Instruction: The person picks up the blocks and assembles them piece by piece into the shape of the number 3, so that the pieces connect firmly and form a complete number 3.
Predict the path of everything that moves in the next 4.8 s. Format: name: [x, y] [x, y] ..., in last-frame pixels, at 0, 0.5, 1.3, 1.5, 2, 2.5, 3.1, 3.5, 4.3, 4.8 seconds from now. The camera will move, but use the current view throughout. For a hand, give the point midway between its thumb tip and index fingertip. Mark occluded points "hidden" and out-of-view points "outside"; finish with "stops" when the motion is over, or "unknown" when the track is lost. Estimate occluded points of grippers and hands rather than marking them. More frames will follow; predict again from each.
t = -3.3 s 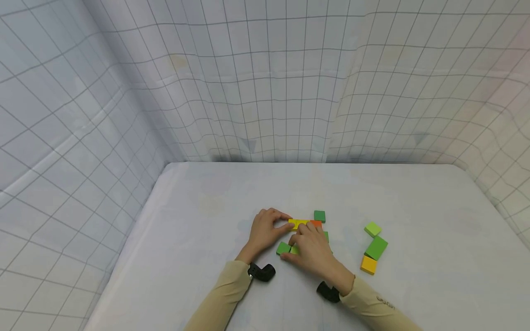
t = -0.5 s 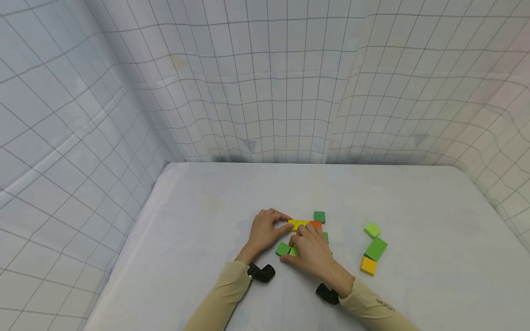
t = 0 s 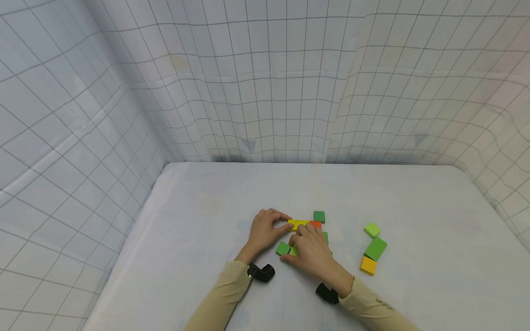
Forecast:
light green square block: [372, 230] [372, 230] [372, 230] [372, 230] [372, 230] [371, 231] [371, 233] [371, 230] [352, 214] [336, 206]
right hand: [278, 254] [278, 254] [278, 255] [279, 254] [291, 240] [337, 220] [362, 228] [361, 229] [344, 212] [328, 205]

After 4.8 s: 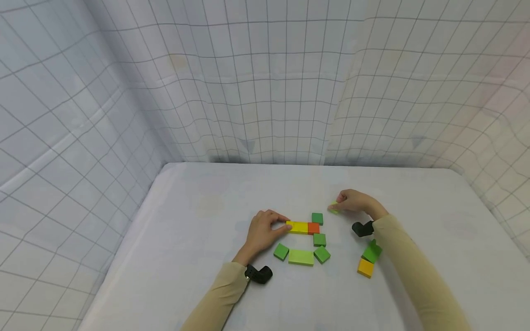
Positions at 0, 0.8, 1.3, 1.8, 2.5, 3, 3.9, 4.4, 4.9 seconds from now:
light green square block: [335, 208] [329, 204] [320, 202] [317, 205] stops
right hand: [327, 207] [324, 204] [316, 202] [315, 204] [314, 205] [314, 205] [315, 203] [335, 219] [357, 241]

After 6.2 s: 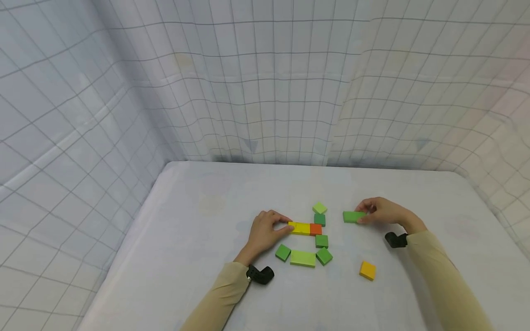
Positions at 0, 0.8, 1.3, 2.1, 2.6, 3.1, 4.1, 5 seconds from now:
green rectangular block: [354, 217] [316, 192] [307, 193] [306, 199] stops
yellow square block: [368, 270] [368, 270] [368, 270] [368, 270] [368, 270] [368, 270] [367, 270] [341, 208]
right hand: [348, 217] [310, 192] [304, 191] [302, 197] [302, 198] [305, 192] [355, 263] [333, 206]

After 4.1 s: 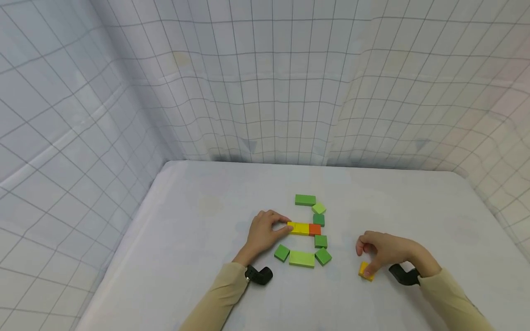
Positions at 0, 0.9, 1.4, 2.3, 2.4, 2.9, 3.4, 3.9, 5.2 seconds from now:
yellow square block: [366, 270] [340, 209] [322, 188] [293, 186] [291, 186] [288, 189] [288, 193] [289, 194] [289, 198]
right hand: [354, 264] [332, 207] [314, 188] [286, 185] [283, 185] [280, 189] [280, 192] [280, 193] [280, 197]

